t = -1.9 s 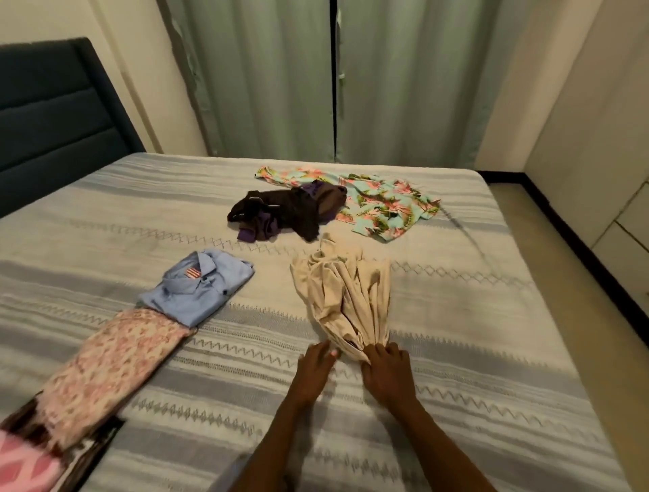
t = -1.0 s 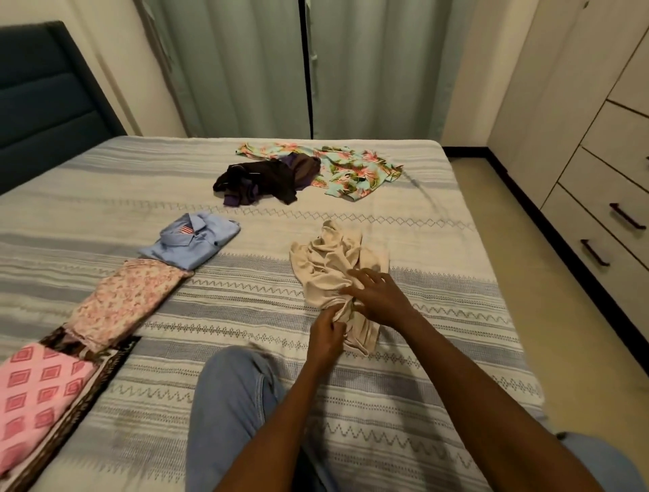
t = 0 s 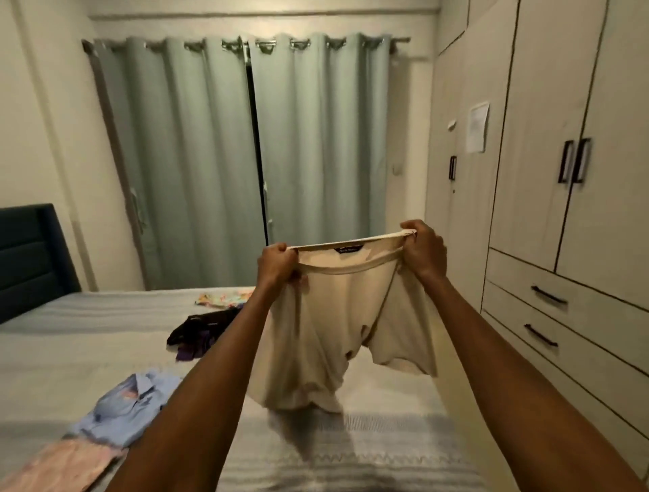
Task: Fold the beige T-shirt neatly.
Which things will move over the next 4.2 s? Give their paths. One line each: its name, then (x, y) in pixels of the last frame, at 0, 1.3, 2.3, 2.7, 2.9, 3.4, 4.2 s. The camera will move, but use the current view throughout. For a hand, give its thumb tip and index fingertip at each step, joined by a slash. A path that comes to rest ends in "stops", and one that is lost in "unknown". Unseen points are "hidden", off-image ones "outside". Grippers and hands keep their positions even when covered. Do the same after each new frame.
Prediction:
beige T-shirt: (335, 320) (360, 350) (341, 337) (335, 267) (324, 243) (333, 342) (348, 439)
left hand: (293, 256)/(294, 264) (268, 246)/(273, 257) (280, 263)/(279, 270) (275, 214)/(276, 216) (274, 215)/(275, 218) (276, 382)/(279, 383) outside
right hand: (412, 239)/(401, 227) (410, 218)/(419, 234) (385, 265)/(383, 268) (374, 200)/(371, 200) (376, 200)/(374, 199) (397, 357)/(394, 354) outside

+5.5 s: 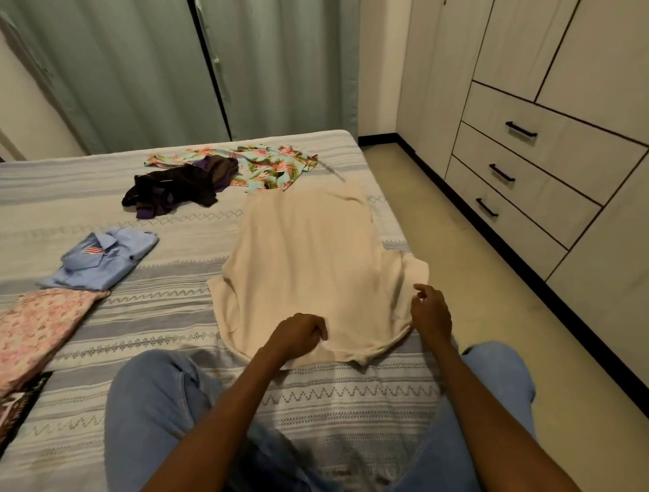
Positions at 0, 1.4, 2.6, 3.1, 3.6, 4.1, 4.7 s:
left hand: (314, 333)/(325, 339) (410, 325)/(416, 323) (404, 268)/(406, 267) (394, 275)/(409, 271) (289, 275)/(303, 270) (213, 286)/(196, 298) (160, 311)/(166, 321)
right hand: (417, 299)/(414, 289) (456, 307)/(451, 295) (423, 296)/(427, 299) (456, 308)/(463, 298) (337, 284)/(332, 280) (223, 315)/(229, 314) (213, 343)/(214, 344)

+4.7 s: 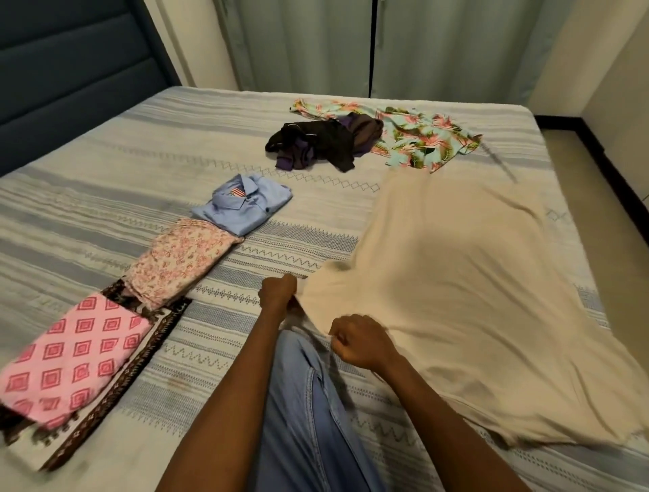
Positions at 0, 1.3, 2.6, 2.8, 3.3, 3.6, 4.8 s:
beige T-shirt: (467, 294) (465, 279) (454, 253) (459, 255) (461, 268) (466, 277) (445, 285)
left hand: (291, 283)/(292, 292) (357, 248)/(357, 242) (373, 213)/(360, 226) (369, 236)/(354, 238) (342, 256)/(331, 266) (354, 261)/(346, 252) (517, 310)/(535, 303)
right hand: (335, 339)/(334, 338) (403, 254)/(401, 250) (389, 175)/(387, 173) (375, 190)/(370, 181) (360, 236)/(344, 230) (394, 239)/(385, 229) (552, 323)/(558, 330)

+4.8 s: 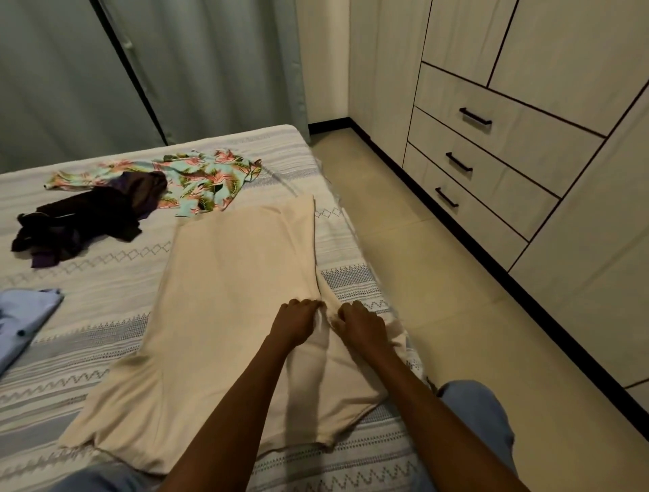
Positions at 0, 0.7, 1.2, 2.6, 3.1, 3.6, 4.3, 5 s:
beige T-shirt: (243, 325) (242, 322) (242, 317) (240, 319) (240, 320) (250, 316) (250, 316) (265, 286)
left hand: (310, 314)/(323, 299) (339, 283)/(355, 273) (368, 291)/(373, 289) (395, 292)/(397, 290) (381, 289)/(380, 287) (361, 284)/(365, 276) (288, 222)/(291, 216) (308, 209)/(302, 205)
right hand: (332, 314)/(342, 314) (379, 295)/(376, 297) (402, 294)/(398, 284) (427, 325)/(428, 328) (412, 328)/(418, 337) (416, 314)/(413, 309) (316, 218)/(318, 215) (324, 190)/(321, 187)

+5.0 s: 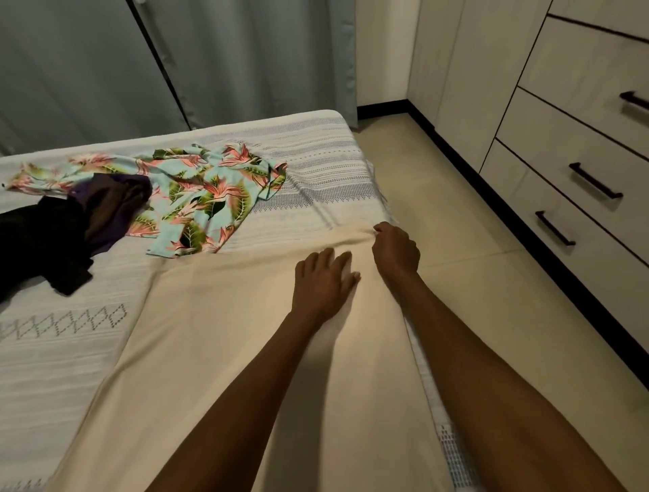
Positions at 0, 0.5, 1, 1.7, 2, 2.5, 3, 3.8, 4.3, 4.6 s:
beige T-shirt: (269, 396) (270, 407) (290, 384) (271, 388) (274, 408) outside outside outside outside outside
left hand: (354, 272)/(343, 256) (305, 282)/(297, 271) (171, 276)/(160, 268) (150, 275)/(144, 273) (123, 336)/(125, 321) outside outside outside outside outside
right hand: (384, 233)/(378, 225) (367, 248)/(369, 236) (344, 247)/(342, 237) (311, 246)/(303, 233) (219, 343)/(210, 337) outside outside outside outside outside

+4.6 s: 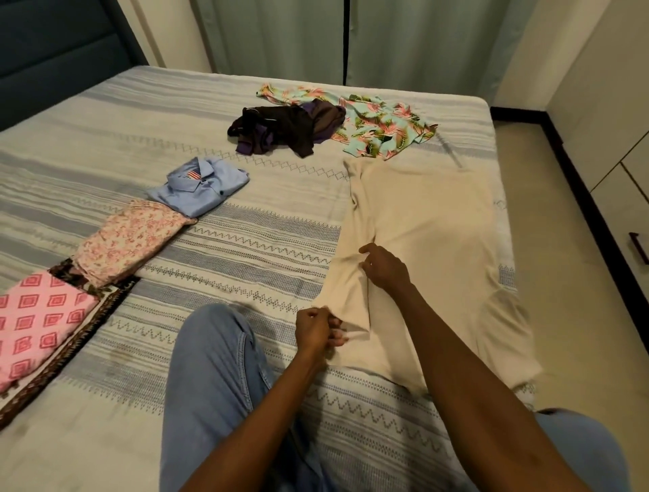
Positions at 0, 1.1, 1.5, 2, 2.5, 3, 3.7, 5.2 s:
beige T-shirt: (426, 264) (429, 274) (427, 269) (425, 268) (422, 244) (424, 229) (425, 235) (425, 274)
left hand: (327, 310)/(332, 321) (318, 356)/(319, 348) (340, 326)/(342, 313) (351, 223)/(364, 226) (343, 174)/(353, 157) (365, 151)/(374, 140) (365, 155)/(361, 158) (362, 296)/(360, 287)
right hand: (363, 264)/(362, 253) (377, 321)/(369, 308) (378, 297)/(370, 289) (390, 216)/(385, 218) (372, 177)/(366, 175) (383, 151)/(375, 160) (392, 159)/(392, 161) (372, 244)/(377, 260)

